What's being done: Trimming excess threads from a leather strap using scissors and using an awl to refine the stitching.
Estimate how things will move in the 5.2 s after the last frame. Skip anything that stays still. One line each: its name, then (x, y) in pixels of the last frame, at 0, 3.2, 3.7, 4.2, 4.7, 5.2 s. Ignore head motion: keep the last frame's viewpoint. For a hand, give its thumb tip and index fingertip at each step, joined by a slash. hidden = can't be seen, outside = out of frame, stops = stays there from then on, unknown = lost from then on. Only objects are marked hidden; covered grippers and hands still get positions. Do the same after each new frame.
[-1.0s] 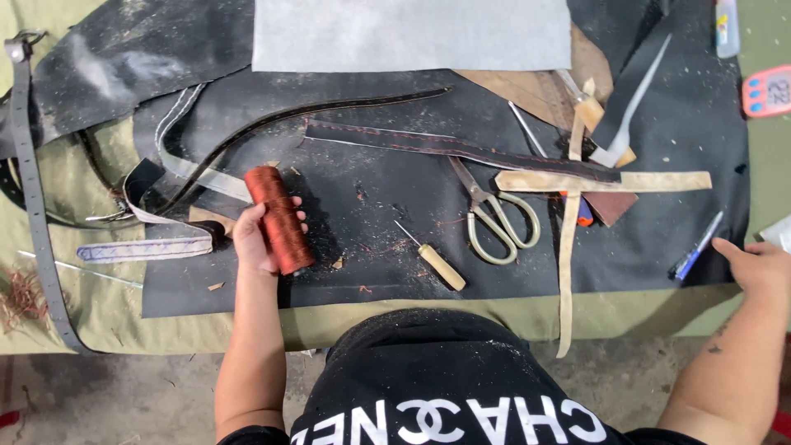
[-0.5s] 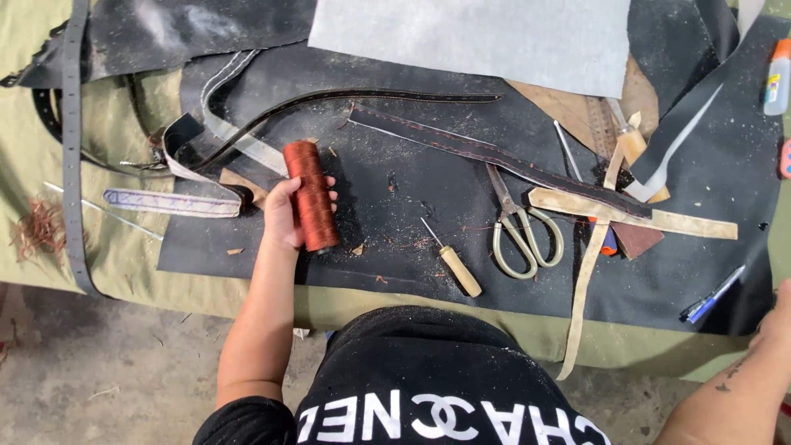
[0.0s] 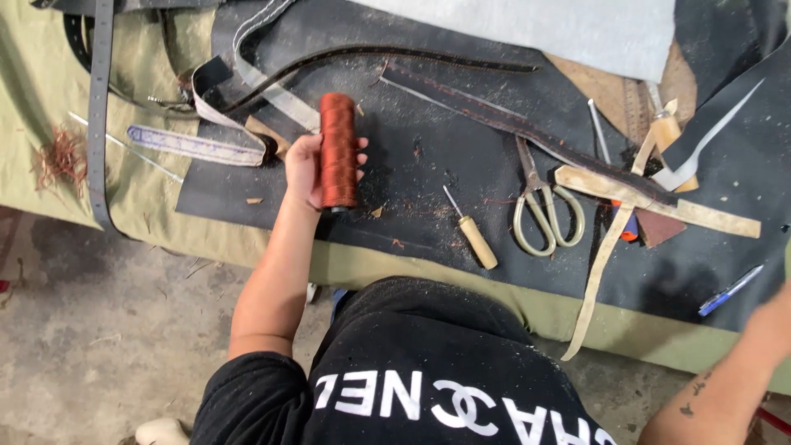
rust-red thread spool: (339, 151) (233, 124) (235, 120) (259, 123) (338, 149) (365, 162)
left hand: (319, 133)/(353, 130) (218, 131)/(253, 104) (218, 127)/(250, 111) (259, 138)/(272, 122) (350, 176)/(344, 141) (380, 197)/(373, 146)

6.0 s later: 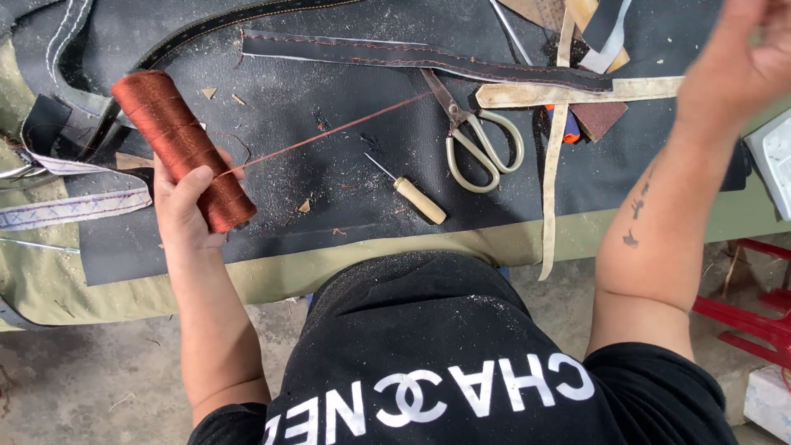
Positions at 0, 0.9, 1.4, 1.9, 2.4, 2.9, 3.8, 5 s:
rust-red thread spool: (183, 151) (213, 152) (219, 155) (167, 158) (107, 139) (196, 141) (74, 151) (160, 136)
large metal scissors: (466, 130) (463, 139) (502, 189) (529, 124) (499, 166) (439, 197) (537, 215) (357, 234)
left hand: (213, 169)/(193, 138) (232, 161)/(215, 137) (229, 166)/(228, 145) (161, 169)/(183, 134) (97, 146)/(135, 122) (234, 150)/(180, 132) (54, 165)/(79, 120) (149, 175)/(201, 112)

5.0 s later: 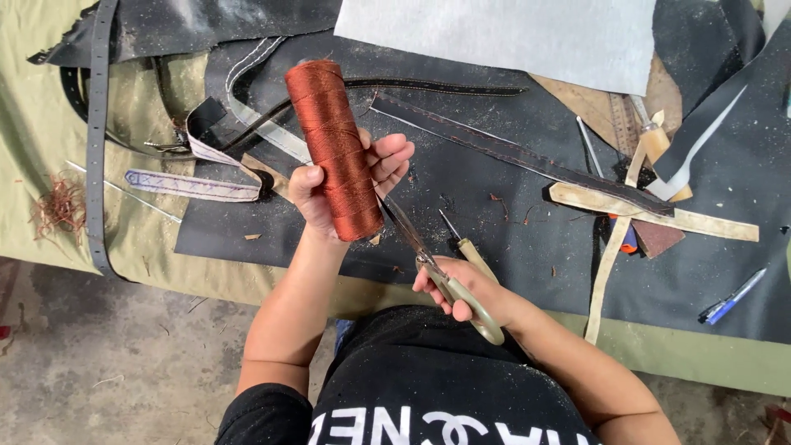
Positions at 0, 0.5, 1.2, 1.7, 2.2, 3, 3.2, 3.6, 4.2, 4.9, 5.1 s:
rust-red thread spool: (334, 151) (358, 162) (394, 198) (391, 188) (413, 214) (279, 173) stops
large metal scissors: (435, 272) (446, 256) (446, 262) (441, 243) (491, 210) (514, 256) (518, 257) (518, 262) (514, 258) (515, 254) (517, 252)
left hand: (316, 175)/(366, 142) (343, 180)/(388, 151) (411, 220)/(412, 197) (412, 206)/(411, 190) (421, 230)/(421, 212) (271, 164)/(293, 165) (266, 167)/(293, 165) (274, 168)/(289, 167) (273, 171)/(291, 170) (271, 168)/(293, 164) (269, 166)/(295, 163)
right hand: (463, 319)/(420, 289) (467, 305)/(426, 269) (426, 275)/(427, 280) (452, 291)/(424, 261) (487, 221)/(454, 219) (512, 273)/(533, 246) (517, 272)/(539, 251) (517, 274)/(532, 265) (516, 257)/(525, 250) stops

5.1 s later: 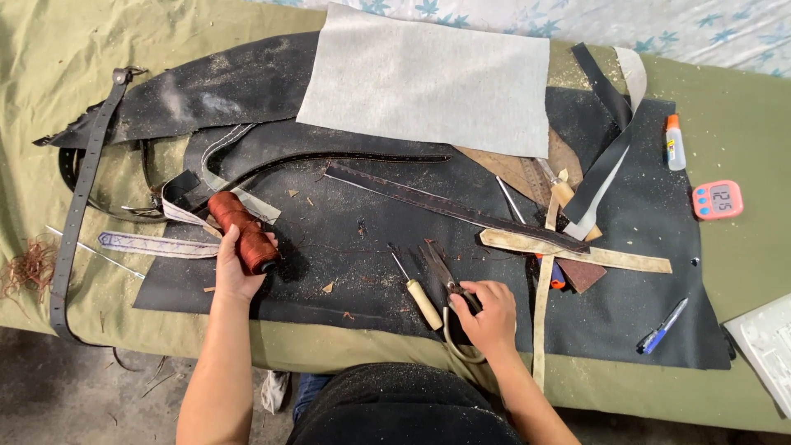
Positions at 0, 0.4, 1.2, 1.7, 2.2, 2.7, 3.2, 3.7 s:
rust-red thread spool: (242, 232) (243, 231) (243, 231) (244, 231) (273, 240) (306, 251) (160, 227) (181, 210)
left hand: (230, 225)/(256, 224) (231, 224)/(256, 223) (231, 224)/(253, 223) (234, 224)/(256, 224) (256, 242)/(296, 229) (285, 265)/(335, 241) (159, 238)/(176, 223) (194, 220)/(170, 210)
right hand: (453, 296)/(462, 288) (454, 294)/(462, 288) (456, 295)/(462, 288) (456, 294)/(462, 288) (426, 282)/(435, 267) (400, 305)/(398, 310) (563, 268)/(560, 270) (711, 254)/(708, 257)

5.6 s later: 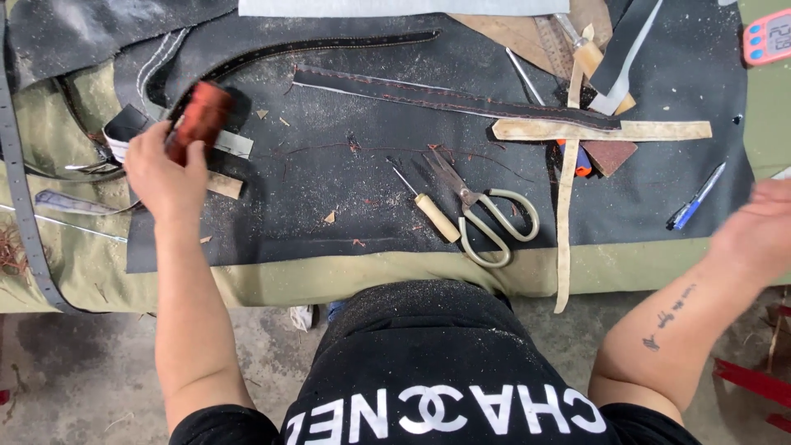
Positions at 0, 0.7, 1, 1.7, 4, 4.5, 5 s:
rust-red thread spool: (198, 121) (266, 184) (244, 154) (113, 116) hidden hidden (113, 140)
left hand: (197, 146)/(175, 130) (334, 185)/(314, 147) (252, 182)/(220, 150) (150, 135)/(110, 111) unknown
right hand: (780, 186)/(748, 186) (588, 134)/(587, 139) (685, 147)/(671, 163) (670, 142)/(661, 150) (574, 123)/(577, 119) (554, 128)/(554, 122) (420, 121)/(420, 61)

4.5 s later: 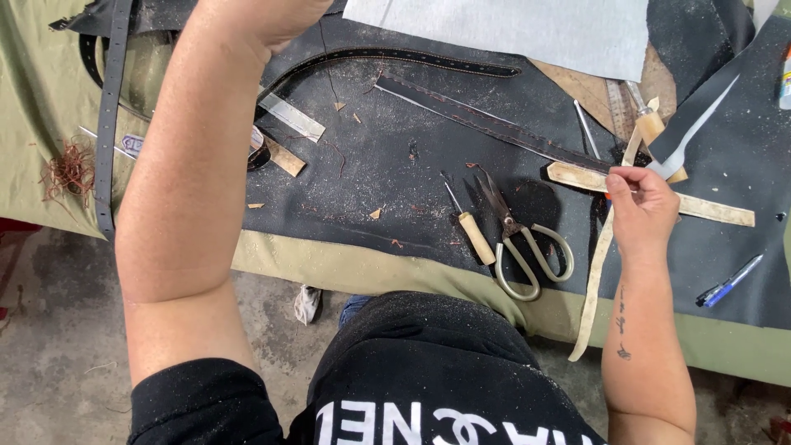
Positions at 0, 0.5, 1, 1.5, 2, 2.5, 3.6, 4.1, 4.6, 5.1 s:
dark leather strap with red stitching: (519, 136) (519, 136) (519, 136) (519, 136) (519, 136) (535, 139) (541, 147) (541, 145) (538, 150) (545, 149)
right hand: (611, 176)/(612, 172) (514, 131)/(525, 80) (537, 139)/(534, 145) (546, 156)/(544, 158) (554, 153)/(552, 156) (494, 207)/(495, 205) (500, 207)/(497, 211) (504, 206)/(500, 210) stops

